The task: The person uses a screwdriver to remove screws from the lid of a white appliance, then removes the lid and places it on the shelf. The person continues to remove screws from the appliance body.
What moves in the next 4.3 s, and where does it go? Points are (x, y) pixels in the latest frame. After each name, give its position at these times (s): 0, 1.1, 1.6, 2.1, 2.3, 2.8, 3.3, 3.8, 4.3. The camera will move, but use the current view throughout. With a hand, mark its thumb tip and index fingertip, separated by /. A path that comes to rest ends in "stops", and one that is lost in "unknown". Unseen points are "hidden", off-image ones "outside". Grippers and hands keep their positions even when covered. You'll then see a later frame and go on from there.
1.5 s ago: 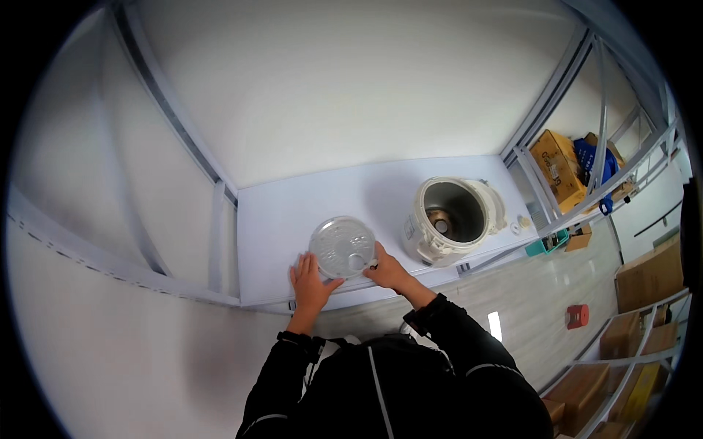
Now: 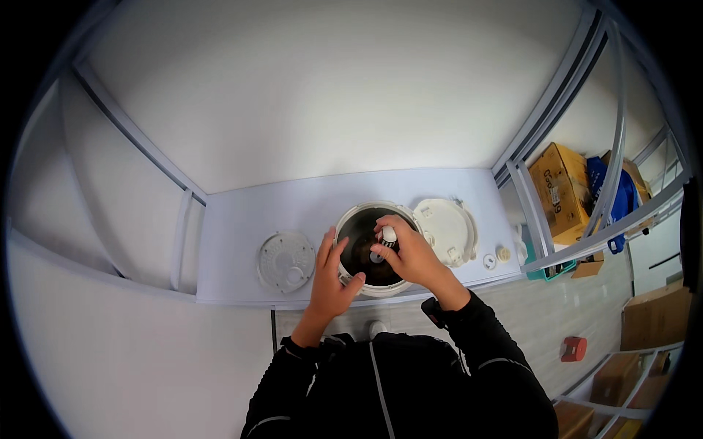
red, white and black patterned screwdriver: (388, 238) (398, 234) (442, 217) (426, 226) (427, 246) (396, 327) (427, 239) stops
white plastic rim ring: (376, 248) (371, 249) (375, 246) (372, 246) (363, 241) (319, 275) (371, 245) stops
left hand: (361, 276)/(346, 240) (355, 275)/(342, 238) (354, 273)/(345, 244) (348, 274)/(340, 262) (342, 272)/(334, 262) (334, 278)/(317, 265) (347, 270)/(335, 244) (360, 283)/(340, 248) (371, 296)/(345, 250)
right hand: (375, 247)/(380, 221) (382, 242)/(391, 218) (425, 217)/(434, 201) (412, 230)/(417, 217) (407, 247)/(413, 230) (385, 321)/(373, 314) (416, 239)/(420, 222) (418, 239)/(419, 225) (417, 242)/(418, 229)

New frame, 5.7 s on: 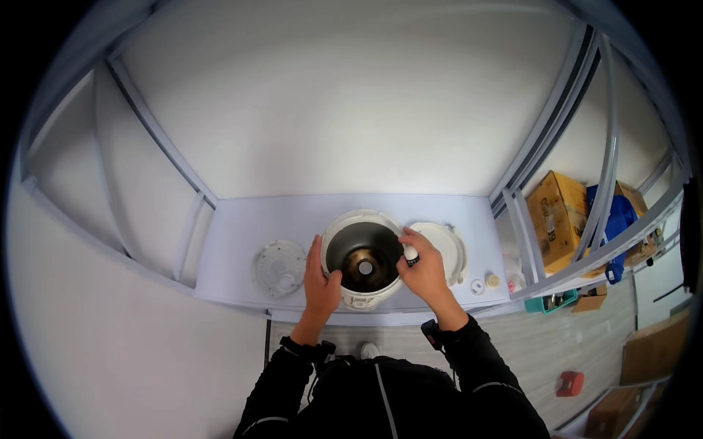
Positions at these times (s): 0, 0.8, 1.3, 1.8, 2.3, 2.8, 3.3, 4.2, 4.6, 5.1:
red, white and black patterned screwdriver: (411, 258) (405, 254) (406, 254) (405, 254) (412, 248) (431, 270) (423, 295) (386, 302) (381, 305) (377, 311)
white rice cooker body: (364, 260) (366, 261) (365, 261) (367, 261) (367, 254) (369, 247) (357, 243) (344, 230) stops
white plastic rim ring: (364, 257) (365, 258) (364, 258) (365, 258) (366, 250) (368, 242) (357, 237) (344, 223) stops
left hand: (333, 271)/(319, 237) (326, 259)/(327, 239) (326, 250)/(324, 230) (328, 249)/(327, 231) (327, 246)/(327, 229) (337, 252)/(330, 227) (320, 246)/(317, 220) (360, 290)/(359, 292) (375, 286)/(378, 295) (372, 290)/(378, 295)
right hand: (402, 257)/(401, 238) (401, 259)/(400, 242) (401, 258)/(400, 237) (401, 259)/(399, 237) (402, 246)/(408, 230) (423, 272)/(442, 248) (420, 303)/(449, 292) (392, 320)/(406, 313) (378, 329)/(392, 310) (370, 337)/(383, 311)

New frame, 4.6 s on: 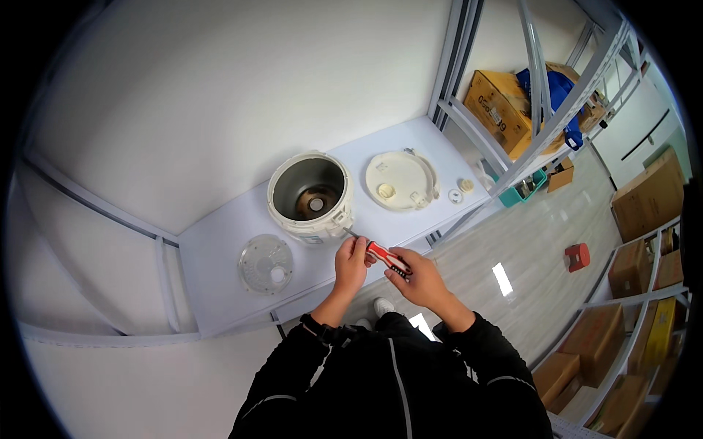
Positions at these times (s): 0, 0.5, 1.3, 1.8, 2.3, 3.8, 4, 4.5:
left hand: (363, 237)/(370, 244) (362, 241)/(370, 243) (359, 239)/(366, 241) (356, 240)/(367, 248) (364, 246)/(368, 244) (366, 249)/(369, 245) stops
right hand: (388, 274)/(391, 250) (384, 284)/(384, 254) (385, 281)/(377, 254) (376, 281)/(373, 251) (369, 279)/(370, 251) (378, 275)/(377, 263) (374, 285)/(377, 260) (372, 283)/(381, 262)

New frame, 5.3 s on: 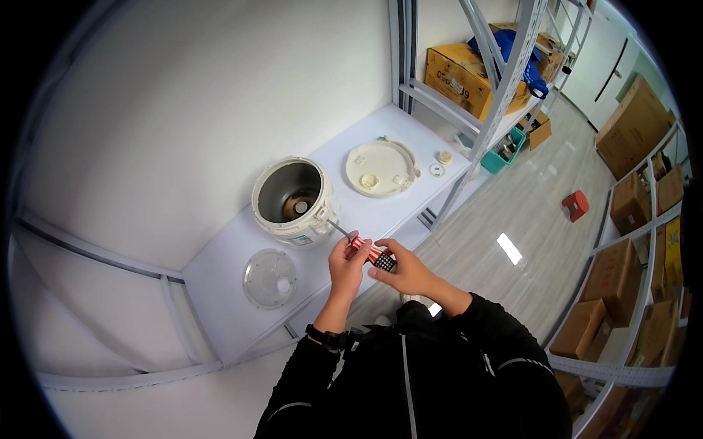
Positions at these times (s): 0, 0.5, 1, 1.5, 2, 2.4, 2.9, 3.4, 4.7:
red, white and black patterned screwdriver: (365, 247) (364, 246) (366, 244) (368, 246) (383, 241) (405, 221) (418, 185) (413, 176) (387, 181)
left hand: (364, 242)/(358, 233) (369, 242)/(359, 235) (341, 229)/(345, 224) (328, 221)/(338, 221) (343, 226)/(346, 223) (364, 217)/(366, 218) (364, 215)/(363, 214) (358, 223)/(357, 221) (356, 216)/(346, 209)
right hand: (371, 273)/(376, 243) (372, 278)/(375, 249) (375, 267)/(378, 247) (378, 271)/(378, 244) (402, 262)/(397, 239) (427, 237)/(419, 216) (440, 194)/(428, 177) (436, 182)/(422, 166) (405, 199)/(402, 177)

